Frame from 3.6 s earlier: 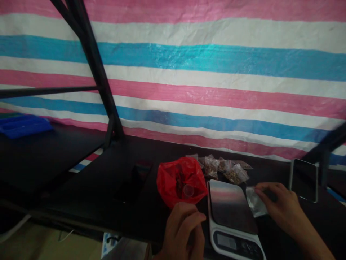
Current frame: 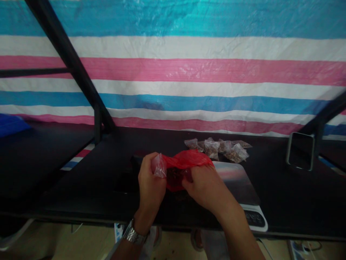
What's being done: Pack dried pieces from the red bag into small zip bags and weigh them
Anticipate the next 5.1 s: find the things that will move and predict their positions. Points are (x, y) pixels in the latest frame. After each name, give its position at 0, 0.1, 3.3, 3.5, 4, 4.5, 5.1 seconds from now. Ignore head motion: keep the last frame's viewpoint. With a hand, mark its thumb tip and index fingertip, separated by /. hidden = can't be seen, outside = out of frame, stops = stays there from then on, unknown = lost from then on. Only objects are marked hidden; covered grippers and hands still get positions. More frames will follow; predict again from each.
red plastic bag: (185, 168) (185, 168) (187, 165) (186, 165) (184, 164) (180, 162) (180, 175)
small clear zip bag: (159, 166) (160, 166) hidden (156, 170) (153, 169) (148, 173) (142, 177)

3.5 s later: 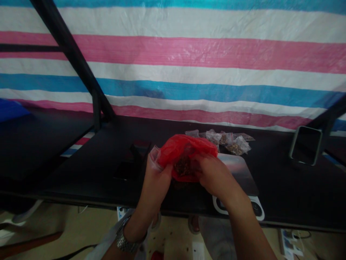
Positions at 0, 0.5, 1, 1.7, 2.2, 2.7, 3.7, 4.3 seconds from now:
red plastic bag: (185, 155) (184, 153) (178, 152) (166, 168) (161, 165) (165, 172) (176, 167) (173, 172)
small clear zip bag: (155, 158) (151, 157) (147, 160) (141, 164) (141, 166) (153, 179) (139, 169) (139, 169)
small clear scoop cup: hidden (188, 165) (184, 158) (193, 159) (174, 170) (181, 171) (193, 173) (190, 175)
right hand: (200, 170)/(189, 162) (190, 173)/(186, 163) (186, 162)/(184, 155) (193, 164)/(192, 159) (183, 173)/(173, 169) unknown

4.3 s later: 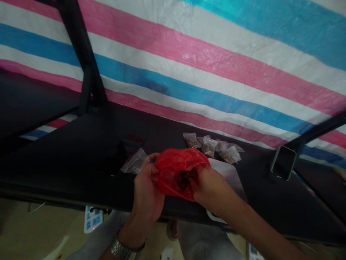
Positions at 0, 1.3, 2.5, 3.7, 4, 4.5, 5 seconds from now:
red plastic bag: (180, 172) (171, 166) (171, 166) (176, 167) (179, 164) (178, 162) (175, 156)
small clear zip bag: (134, 162) (174, 170) (179, 151) (160, 169) (160, 164) (162, 163) (156, 159)
small clear scoop cup: (185, 178) (196, 164) (192, 151) hidden hidden hidden hidden
left hand: (161, 167)/(158, 156) (180, 175)/(179, 152) (184, 153)/(192, 143) (171, 174)/(165, 169) (164, 171)/(164, 159) (164, 176)/(166, 156) (161, 170)/(160, 150)
right hand: (193, 180)/(184, 172) (193, 171)/(187, 155) (190, 150)/(169, 147) (188, 166)/(185, 161) (195, 167)/(184, 163) (195, 166)/(185, 160) (192, 161)/(179, 154)

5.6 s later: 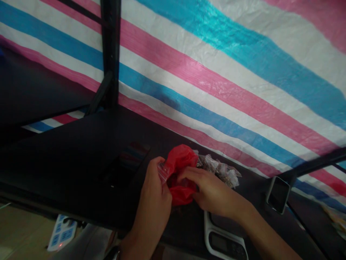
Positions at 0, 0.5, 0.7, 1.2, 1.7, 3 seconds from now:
red plastic bag: (181, 173) (187, 178) (186, 180) (182, 174) (179, 177) (181, 180)
small clear zip bag: (163, 172) (170, 175) (167, 174) (167, 177) (157, 174) (156, 175)
small clear scoop cup: (183, 181) (187, 177) (184, 191) (180, 185) (178, 180) (187, 183)
left hand: (160, 182)/(165, 161) (163, 187)/(171, 162) (164, 187)/(167, 163) (165, 190)/(167, 163) (164, 184)/(159, 160) (164, 179)/(160, 161)
right hand: (197, 194)/(177, 187) (194, 183)/(186, 179) (188, 198)/(176, 194) (188, 183)/(176, 173) (184, 188)/(173, 181) (192, 192)/(184, 180)

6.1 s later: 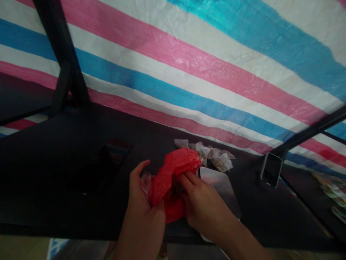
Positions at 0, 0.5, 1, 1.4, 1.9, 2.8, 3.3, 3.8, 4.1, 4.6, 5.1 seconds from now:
red plastic bag: (173, 182) (170, 180) (167, 172) (168, 173) (170, 171) (170, 172) (173, 165) stops
small clear zip bag: (146, 184) (139, 181) (135, 177) (136, 179) (141, 180) (136, 169) (119, 167) (162, 181) (166, 176) (148, 171) (220, 199)
small clear scoop cup: hidden (178, 182) (173, 184) (170, 186) (166, 186) (176, 177) (179, 174) (170, 181) (168, 175) hidden hidden
left hand: (164, 194)/(149, 162) (159, 189)/(145, 162) (162, 178)/(151, 163) (160, 183)/(149, 163) (158, 185)/(149, 163) (156, 165)/(139, 153) (133, 162)/(124, 149) (158, 175)/(166, 163) (168, 177)/(167, 160) (159, 171)/(149, 151) (204, 185)/(203, 175)
right hand: (187, 198)/(173, 187) (182, 192)/(174, 183) (182, 191)/(171, 182) (178, 193)/(166, 182) (174, 195)/(163, 184) (180, 186)/(175, 176) (182, 181)/(177, 173) (179, 190)/(156, 176) (189, 187)/(154, 179) (180, 167)/(173, 151) (239, 185)/(228, 189)

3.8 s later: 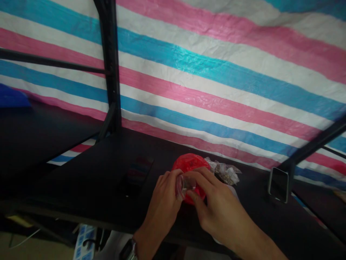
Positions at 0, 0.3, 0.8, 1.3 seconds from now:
small clear zip bag: (181, 187) (183, 184) (172, 179) (223, 198)
left hand: (178, 183)/(183, 174) (185, 184)/(183, 171) (180, 179)/(172, 164) (211, 188)/(211, 182)
right hand: (195, 191)/(180, 180) (201, 190)/(177, 183) (194, 176)/(188, 165) (233, 185)/(229, 192)

